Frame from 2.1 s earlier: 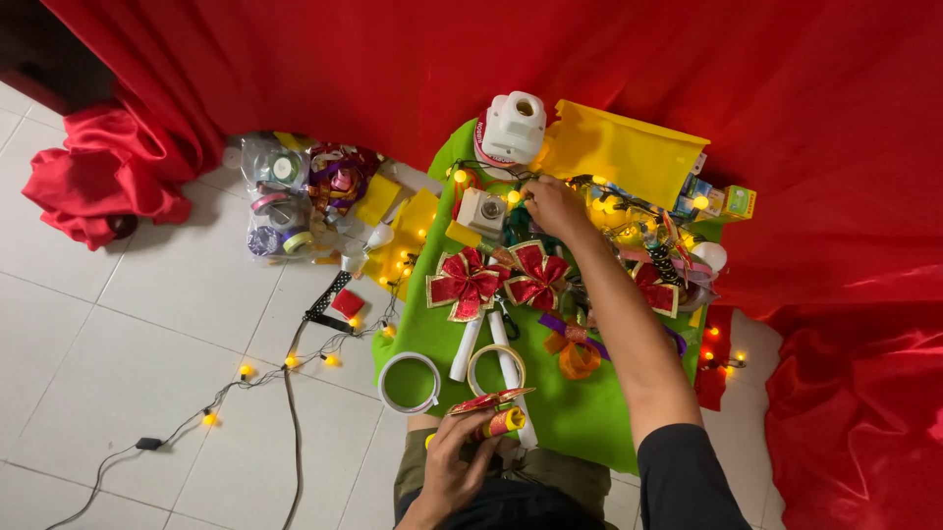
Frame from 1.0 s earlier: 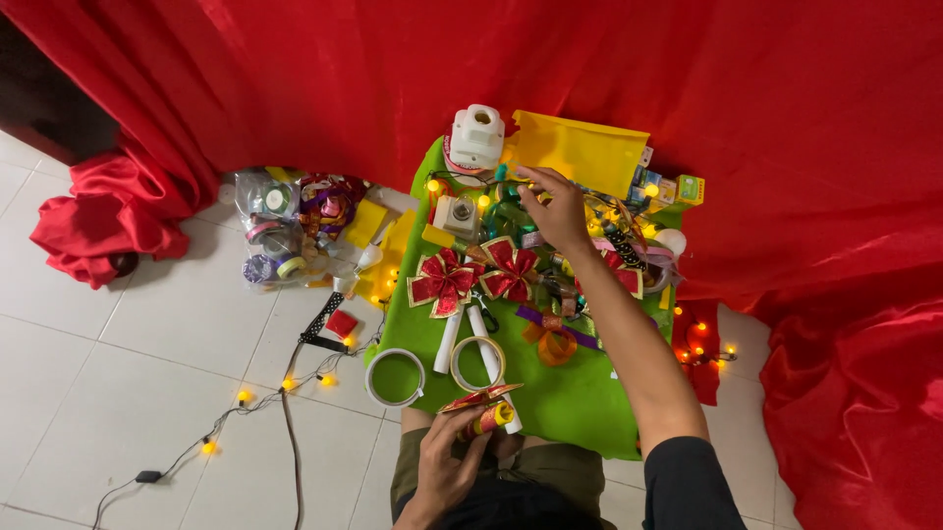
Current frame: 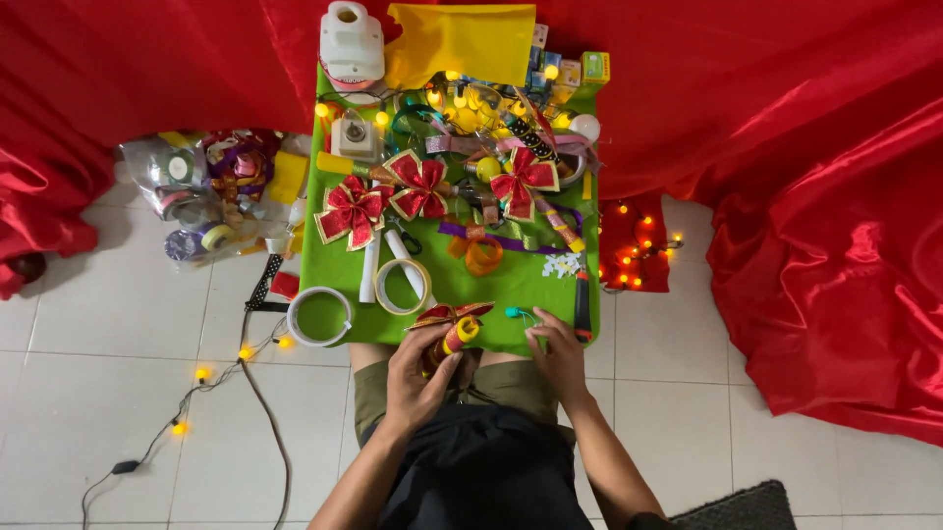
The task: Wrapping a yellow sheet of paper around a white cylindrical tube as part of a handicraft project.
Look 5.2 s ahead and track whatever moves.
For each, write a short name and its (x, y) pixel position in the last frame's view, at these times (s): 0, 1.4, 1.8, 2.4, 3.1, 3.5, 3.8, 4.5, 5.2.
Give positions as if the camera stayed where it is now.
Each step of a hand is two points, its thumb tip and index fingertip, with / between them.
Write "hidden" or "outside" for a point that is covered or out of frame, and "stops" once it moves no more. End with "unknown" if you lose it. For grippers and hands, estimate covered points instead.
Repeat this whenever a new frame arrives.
yellow striped tube with red bow: (449, 342) (457, 343) (460, 361) (456, 357) (456, 360) stops
teal bulb socket with wires: (514, 312) (535, 303) (534, 303) (573, 359) (532, 366) (530, 355) (529, 349) (523, 351) (511, 350)
left hand: (461, 355)/(453, 326) (470, 358)/(461, 329) (474, 375)/(474, 353) (473, 366)/(472, 344) (474, 369)/(473, 348) stops
right hand: (530, 333)/(531, 332) (548, 350)/(547, 317) (528, 313)/(534, 294) (556, 365)/(590, 357) (519, 368)/(544, 367) (521, 363)/(539, 346) (530, 360)/(535, 336) (524, 364)/(530, 335) (510, 362)/(508, 331)

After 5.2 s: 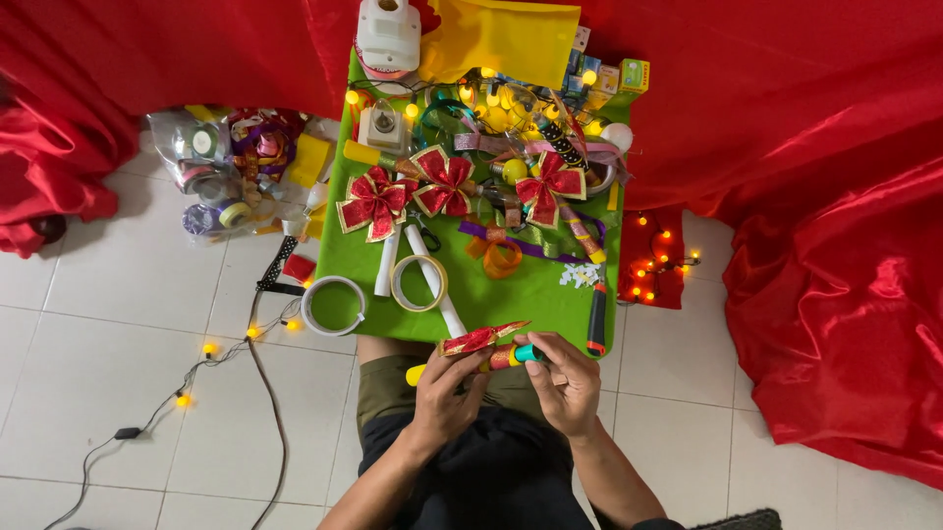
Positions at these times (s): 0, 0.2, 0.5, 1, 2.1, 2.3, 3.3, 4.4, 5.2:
yellow striped tube with red bow: (466, 362) (466, 362) (463, 361) (465, 360) (473, 336) (451, 337) (405, 341) (415, 318) (442, 309)
teal bulb socket with wires: (528, 353) (525, 352) (520, 350) (518, 351) (484, 312) (457, 302) (401, 289) (421, 297) (465, 292)
left hand: (487, 375)/(490, 351) (482, 376)/(487, 350) (483, 374)/(485, 350) (484, 374)/(487, 350) (478, 356)/(473, 324) (458, 345)/(450, 313) (408, 337)/(400, 306) (421, 336)/(417, 304) (447, 328)/(442, 296)
right hand: (525, 366)/(526, 334) (523, 364)/(522, 334) (519, 362)/(516, 332) (515, 365)/(515, 332) (532, 354)/(533, 318) (544, 346)/(544, 319) (505, 211)/(505, 196) (450, 145)/(462, 128) (521, 241)/(519, 201)

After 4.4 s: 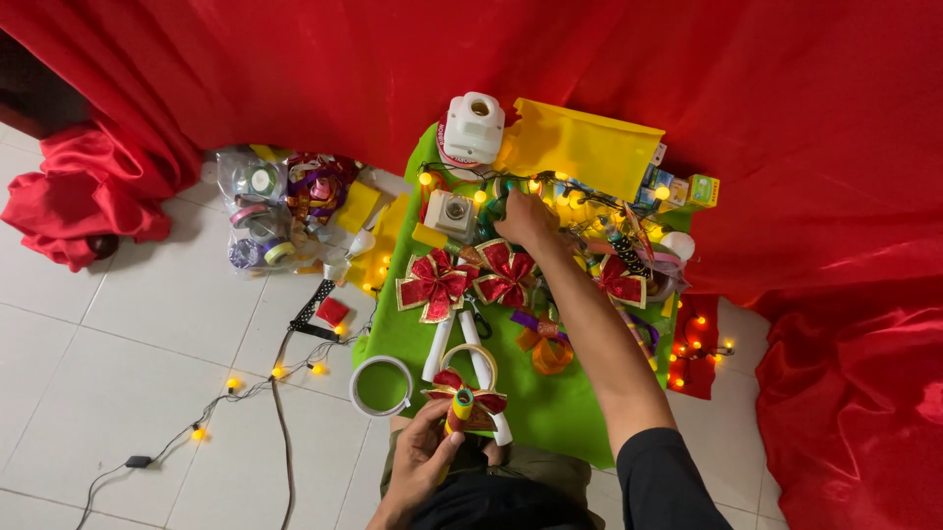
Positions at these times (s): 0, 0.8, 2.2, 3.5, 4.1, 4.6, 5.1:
yellow striped tube with red bow: (457, 418) (490, 423) (504, 487) (496, 483) (498, 485) (492, 486) (484, 446)
teal bulb socket with wires: (464, 396) (516, 409) (573, 477) (570, 469) (578, 482) (572, 479) (471, 362)
clear candle light bulb: hidden (569, 382) (620, 479) (607, 451) (607, 466) (609, 459) (467, 330)
left hand: (461, 439)/(460, 403) (492, 442)/(494, 411) (533, 491)/(548, 468) (528, 481)/(545, 463) (535, 487)/(553, 474) (534, 485)/(549, 472) (470, 420)/(487, 386)
right hand: (501, 225)/(516, 209) (593, 390)/(600, 354) (631, 492)/(627, 468) (609, 470)/(617, 443) (601, 458)/(623, 453) (599, 477)/(609, 449) (661, 434)/(604, 404)

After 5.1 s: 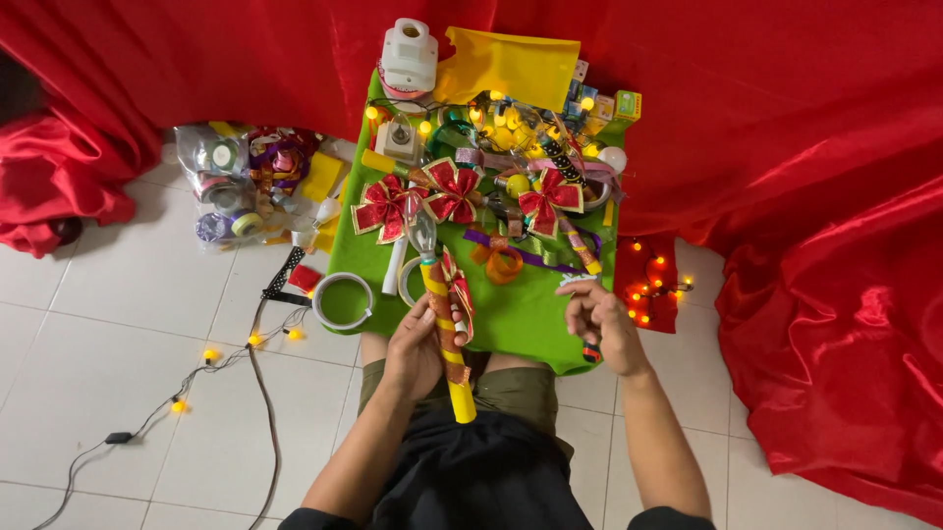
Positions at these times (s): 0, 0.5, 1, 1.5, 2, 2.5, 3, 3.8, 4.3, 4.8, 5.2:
yellow striped tube with red bow: (448, 339) (458, 336) (470, 332) (462, 337) (471, 355) (497, 353) (532, 317) (511, 322) (520, 344) (457, 350) (484, 323)
teal bulb socket with wires: (429, 262) (443, 259) (459, 266) (438, 276) (449, 278) (490, 277) (549, 254) (514, 270) (517, 263) (417, 289) (456, 285)
clear candle light bulb: (421, 231) (437, 226) (452, 232) (427, 242) (438, 243) (489, 232) (559, 214) (516, 233) (515, 226) (402, 265) (438, 258)
left hand: (432, 314)/(446, 285) (443, 307)/(458, 295) (467, 304)/(460, 282) (456, 304)/(449, 293) (459, 320)/(460, 298) (473, 306)/(495, 295) (523, 406)/(527, 387) (539, 378)/(539, 348) (478, 387)/(482, 379) (473, 373)/(482, 349) (500, 354)/(497, 338)
right hand: (604, 296)/(557, 291) (462, 401)/(456, 372) (472, 395)/(466, 374) (468, 399)/(467, 370) (489, 405)/(473, 374) (494, 405)/(493, 382) (514, 372)/(519, 349) (506, 375)/(506, 353) (534, 392)/(512, 375) (492, 385)/(476, 370) (491, 361)/(490, 339)

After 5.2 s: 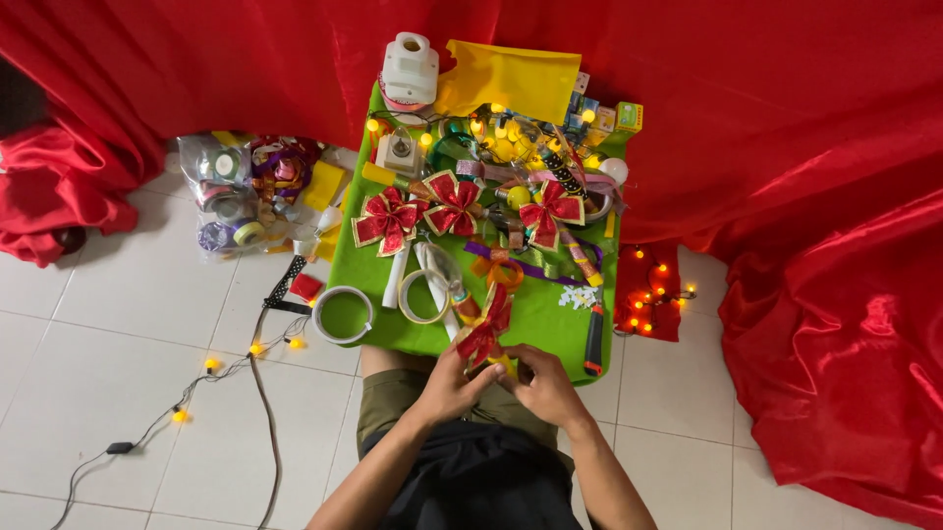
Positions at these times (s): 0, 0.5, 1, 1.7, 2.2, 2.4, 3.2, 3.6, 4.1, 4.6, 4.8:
yellow striped tube with red bow: (488, 336) (543, 253) (550, 254) (550, 259) (556, 270) (566, 273) (557, 262) (535, 249) stops
clear candle light bulb: (442, 269) (512, 186) (524, 187) (521, 187) (531, 197) (547, 194) (525, 192) (499, 183) stops
yellow tube with red bow and bulb: (442, 199) (442, 199) (442, 199) (445, 194) (434, 191) (403, 183) (422, 166) (441, 181) (470, 202) stops
left hand: (504, 368)/(501, 351) (482, 382)/(487, 360) (429, 260)/(440, 246) (416, 189)/(419, 191) (406, 181)/(409, 182) (380, 179)/(384, 169) (436, 198)/(427, 188) (451, 212)/(439, 209) (476, 229)/(465, 228) (483, 238)/(467, 233) (484, 231)/(470, 229)
right hand: (495, 373)/(494, 351) (553, 298)/(566, 285) (556, 295)/(569, 286) (554, 300)/(566, 291) (558, 303)/(571, 293) (561, 302)/(574, 290) (556, 294)/(568, 284) (542, 285)/(554, 274) stops

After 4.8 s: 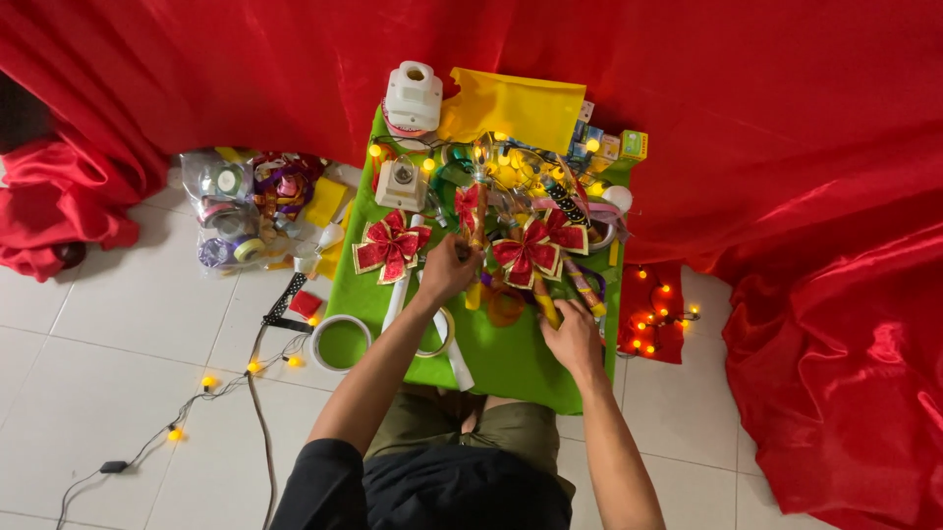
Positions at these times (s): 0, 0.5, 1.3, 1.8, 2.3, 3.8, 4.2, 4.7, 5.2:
white cylindrical tube: (449, 337) (449, 337) (449, 337) (458, 349) (499, 350) (474, 353) (467, 340) (464, 342) (480, 441)
beige masking tape roll: (429, 331) (429, 331) (429, 331) (420, 330) (386, 293) (379, 286) stops
yellow sheet of paper: (516, 110) (516, 110) (516, 110) (516, 110) (516, 110) (516, 110) (511, 109) (588, 54) (530, 284)
left hand: (482, 257)/(469, 254) (487, 254)/(470, 250) (409, 304)/(389, 293) (434, 360)/(422, 293) (398, 317)/(391, 256) (459, 364)/(465, 342) (461, 359)/(465, 342) (456, 354)/(460, 338) (450, 418)/(458, 401)
right hand: (541, 320)/(553, 306) (540, 313)/(548, 302) (493, 350)/(504, 335) (483, 386)/(486, 366) (521, 390)/(515, 368) (600, 142)/(598, 136) (572, 99)/(575, 87) (682, 53)/(717, 24) (596, 243)/(595, 229)

